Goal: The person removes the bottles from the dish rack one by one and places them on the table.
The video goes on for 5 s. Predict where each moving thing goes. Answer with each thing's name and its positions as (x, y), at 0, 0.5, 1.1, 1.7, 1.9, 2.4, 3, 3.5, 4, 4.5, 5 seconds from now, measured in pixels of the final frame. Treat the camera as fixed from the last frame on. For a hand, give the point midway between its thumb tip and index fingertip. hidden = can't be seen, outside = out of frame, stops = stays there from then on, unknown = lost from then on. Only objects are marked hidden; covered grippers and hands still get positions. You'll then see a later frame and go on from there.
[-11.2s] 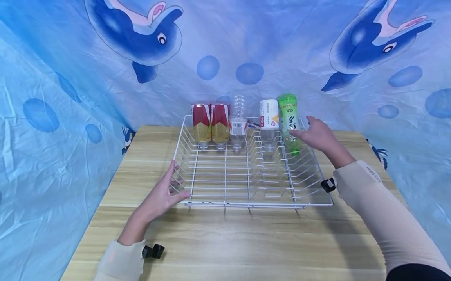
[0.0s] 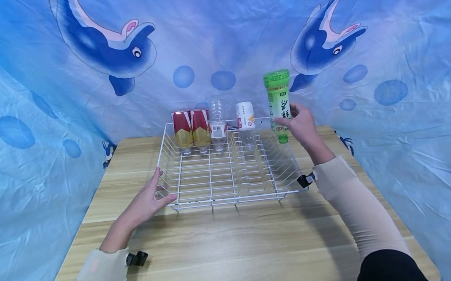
green tea bottle: (279, 105) (278, 105) (276, 104) (275, 103) (275, 104) (271, 106) (268, 109) (266, 113) (263, 118) (259, 122) (256, 126)
left hand: (160, 180) (161, 180) (162, 181) (164, 180) (165, 179) (170, 174) (175, 169) (182, 167) (190, 165) unknown
right hand: (276, 111) (276, 112) (277, 112) (278, 113) (278, 113) (275, 115) (273, 117) (270, 119) (270, 122) (268, 122) (265, 124)

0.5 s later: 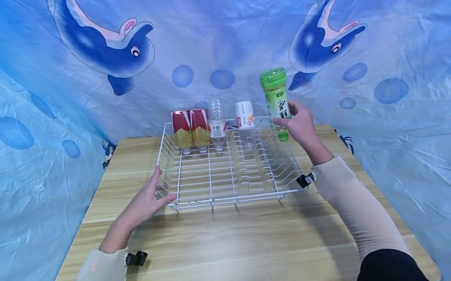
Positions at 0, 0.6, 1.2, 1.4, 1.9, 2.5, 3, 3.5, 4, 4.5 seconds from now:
green tea bottle: (277, 103) (276, 102) (275, 102) (274, 102) (271, 104) (268, 107) (265, 111) (262, 117) (258, 120) (256, 124)
left hand: (160, 180) (162, 180) (163, 179) (164, 178) (169, 174) (175, 169) (181, 166) (189, 165) unknown
right hand: (276, 111) (276, 110) (278, 111) (278, 111) (275, 113) (272, 115) (270, 118) (269, 120) (268, 120) (265, 122)

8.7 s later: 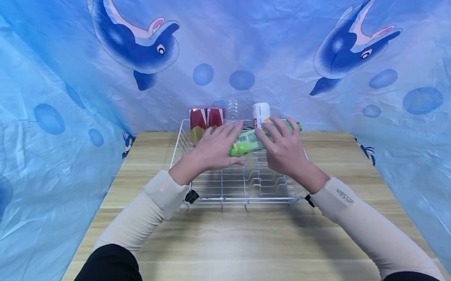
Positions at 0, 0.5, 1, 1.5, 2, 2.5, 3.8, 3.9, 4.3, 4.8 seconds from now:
green tea bottle: (259, 139) (256, 140) (256, 142) (257, 145) (254, 147) (251, 145) (246, 140) (244, 140) (240, 137) (236, 134)
right hand: (261, 137) (257, 138) (257, 140) (256, 145) (256, 152) (267, 153) (296, 164) (296, 166) (298, 172) (301, 176)

